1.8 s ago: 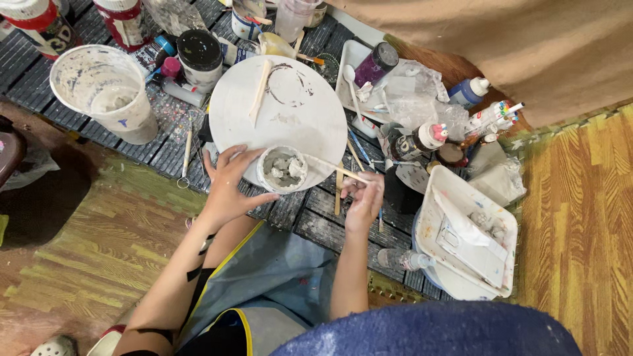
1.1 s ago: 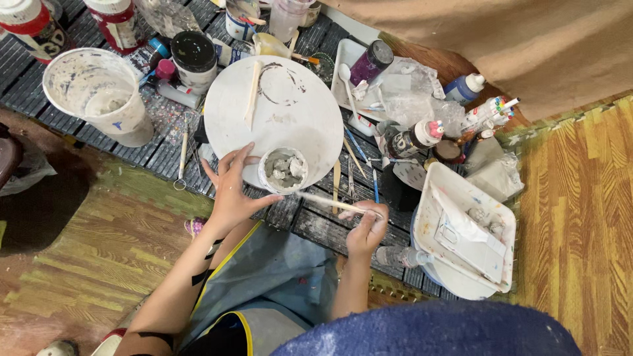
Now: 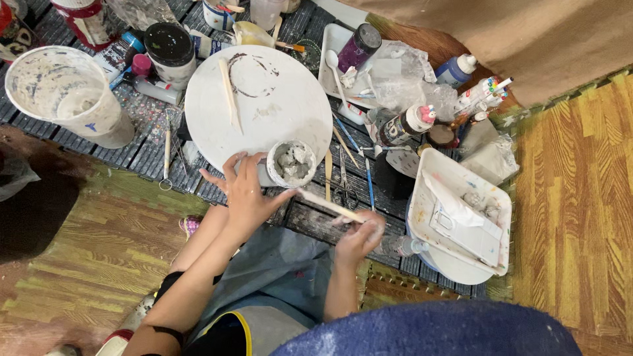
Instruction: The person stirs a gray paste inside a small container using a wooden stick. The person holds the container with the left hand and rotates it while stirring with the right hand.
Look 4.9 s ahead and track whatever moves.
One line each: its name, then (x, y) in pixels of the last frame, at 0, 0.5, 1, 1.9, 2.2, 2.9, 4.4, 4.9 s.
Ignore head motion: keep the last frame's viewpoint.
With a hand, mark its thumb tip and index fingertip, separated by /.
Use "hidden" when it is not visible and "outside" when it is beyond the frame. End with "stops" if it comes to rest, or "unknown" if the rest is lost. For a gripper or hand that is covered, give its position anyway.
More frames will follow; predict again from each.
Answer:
small plastic container of gray paste: (291, 165) (287, 166) (286, 167) (280, 170) (280, 170) (279, 170) (272, 168) (273, 168)
wooden stick with flat paste-coated tip: (334, 208) (350, 187) (313, 154) (320, 144) (304, 172) (310, 179) (288, 179) (320, 169)
left hand: (297, 192)/(263, 156) (290, 197)/(262, 154) (289, 195)/(262, 155) (293, 198)/(256, 148) (289, 197)/(261, 151) (287, 198)/(260, 151) stops
right hand: (372, 221)/(361, 216) (374, 197)/(367, 191) (339, 166)/(331, 159) (352, 149)/(337, 145) (342, 160)/(328, 166) (351, 164)/(332, 168) (282, 177)/(284, 174) (362, 162)/(348, 164)

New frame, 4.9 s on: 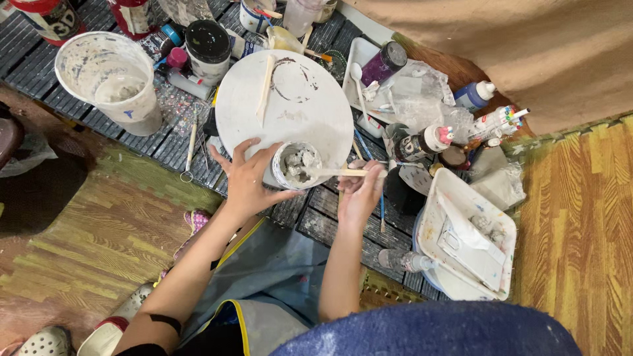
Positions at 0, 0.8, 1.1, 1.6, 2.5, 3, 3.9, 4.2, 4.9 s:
small plastic container of gray paste: (296, 166) (298, 164) (297, 163) (293, 163) (293, 163) (293, 163) (285, 159) stops
wooden stick with flat paste-coated tip: (338, 172) (323, 167) (323, 170) (373, 187) (354, 185) (328, 186) (325, 171) (329, 182) (331, 165)
left hand: (301, 195)/(279, 146) (306, 196)/(280, 141) (308, 191)/(285, 139) (300, 202)/(262, 143) (295, 196)/(263, 139) (311, 218)/(313, 198) (285, 193)/(248, 134) (284, 186)/(257, 139) (282, 188)/(258, 141)
right hand: (380, 169)/(366, 170) (345, 172)/(341, 173) (347, 179)/(343, 181) (373, 203)/(374, 204) (356, 205)/(360, 203) (331, 209)/(331, 200) (337, 190)/(333, 181) (345, 195)/(344, 186) (342, 174)/(342, 166)

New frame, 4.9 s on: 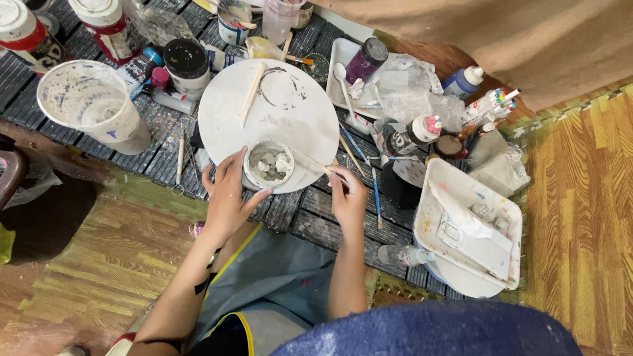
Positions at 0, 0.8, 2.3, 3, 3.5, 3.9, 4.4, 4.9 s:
wooden stick with flat paste-coated tip: (319, 166) (313, 162) (327, 199) (310, 202) (318, 199) (315, 193) (315, 196) (328, 200)
left hand: (271, 194)/(242, 150) (271, 194)/(243, 151) (279, 207)/(253, 162) (281, 203)/(248, 163) (282, 204)/(251, 161) (285, 205)/(257, 158) stops
right hand: (331, 174)/(331, 167) (332, 172)/(329, 163) (340, 209)/(336, 202) (321, 208)/(317, 204) (325, 208)/(322, 202) (329, 210)/(327, 200) (327, 215)/(327, 205) (342, 216)/(340, 208)

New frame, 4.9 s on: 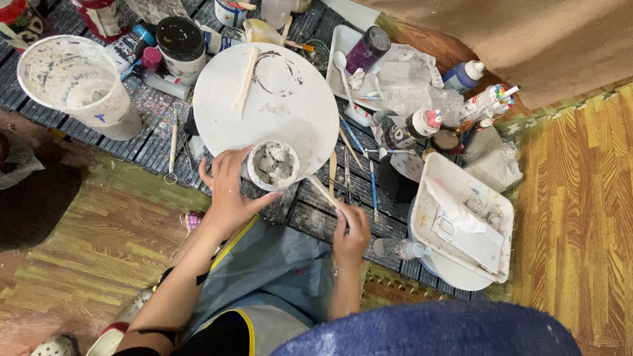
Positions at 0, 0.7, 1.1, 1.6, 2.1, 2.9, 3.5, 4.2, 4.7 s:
small plastic container of gray paste: (273, 165) (253, 155) (276, 161) (276, 156) (278, 158) (264, 147) (270, 148) (298, 150) (292, 147)
wooden stick with flat paste-coated tip: (325, 193) (330, 176) (329, 151) (326, 188) (332, 191) (331, 185) (330, 185) (351, 179) (342, 169)
left hand: (280, 198)/(252, 148) (228, 167)/(216, 147) (253, 180)/(249, 157) (286, 187)/(256, 138) (285, 188)/(256, 141) (277, 173)/(240, 128) (266, 174)/(243, 138) (306, 185)/(281, 122) (301, 174)/(268, 115)
right hand: (339, 209)/(338, 201) (348, 182)/(344, 179) (352, 160)/(344, 155) (347, 205)/(337, 201) (350, 212)/(343, 205) (351, 199)/(346, 194) (351, 199)/(346, 194) (373, 201)/(366, 195) (358, 187)/(355, 182)

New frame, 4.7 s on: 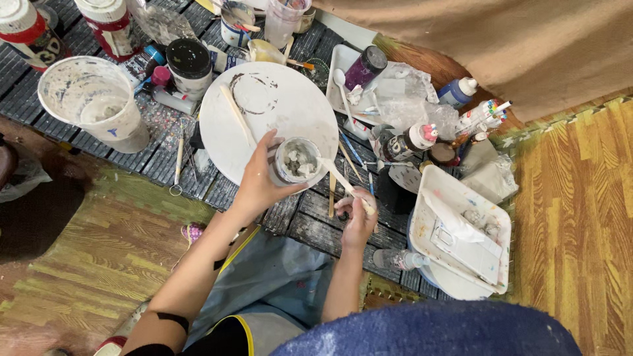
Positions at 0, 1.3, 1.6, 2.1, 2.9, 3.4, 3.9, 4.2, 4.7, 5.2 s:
small plastic container of gray paste: (296, 161) (286, 160) (282, 154) (280, 154) (281, 154) (282, 157) (281, 161) (283, 163) (280, 158) (282, 166)
wooden stick with flat paste-coated tip: (343, 182) (351, 183) (327, 178) (309, 172) (335, 182) (322, 184) (324, 183) (315, 203) (332, 190) (311, 195)
left hand: (304, 187)/(273, 131) (284, 186)/(269, 133) (266, 173)/(261, 133) (282, 179)/(267, 130) (284, 181)/(263, 128) (290, 182)/(262, 131) (289, 187)/(261, 136) (291, 185)/(268, 141) (295, 181)/(258, 136) (297, 187)/(255, 134)
right hand: (359, 200)/(356, 195) (344, 210)/(337, 205) (327, 194)/(330, 179) (316, 191)/(316, 182) (336, 192)/(337, 184) (340, 201)/(337, 189) (340, 201)/(339, 190) (328, 222)/(327, 209) (340, 215)/(339, 205) (316, 218)/(314, 206)

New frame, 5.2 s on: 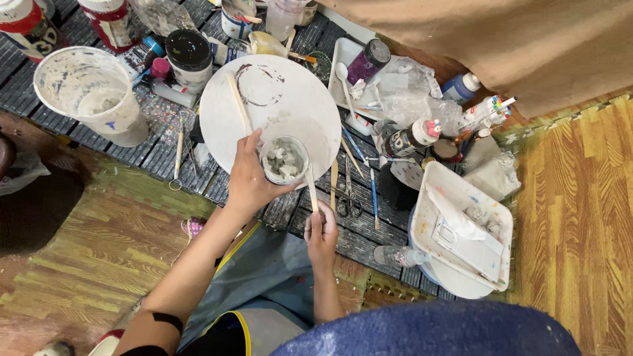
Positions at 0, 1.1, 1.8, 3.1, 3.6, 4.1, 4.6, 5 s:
wooden stick with flat paste-coated tip: (313, 190) (323, 190) (332, 158) (309, 209) (318, 187) (324, 166) (301, 175) (346, 187)
left hand: (299, 182)/(256, 128) (296, 184)/(256, 130) (277, 185)/(257, 135) (285, 182)/(247, 127) (287, 183)/(254, 135) (288, 187)/(250, 129) (288, 184)/(246, 125) (281, 187)/(248, 122)
right hand: (317, 213)/(315, 202) (341, 215)/(337, 201) (342, 167)/(343, 161) (315, 227)/(315, 213) (334, 213)/(333, 201) (330, 192)/(334, 178) (315, 198)/(313, 189) (353, 211)/(355, 201)

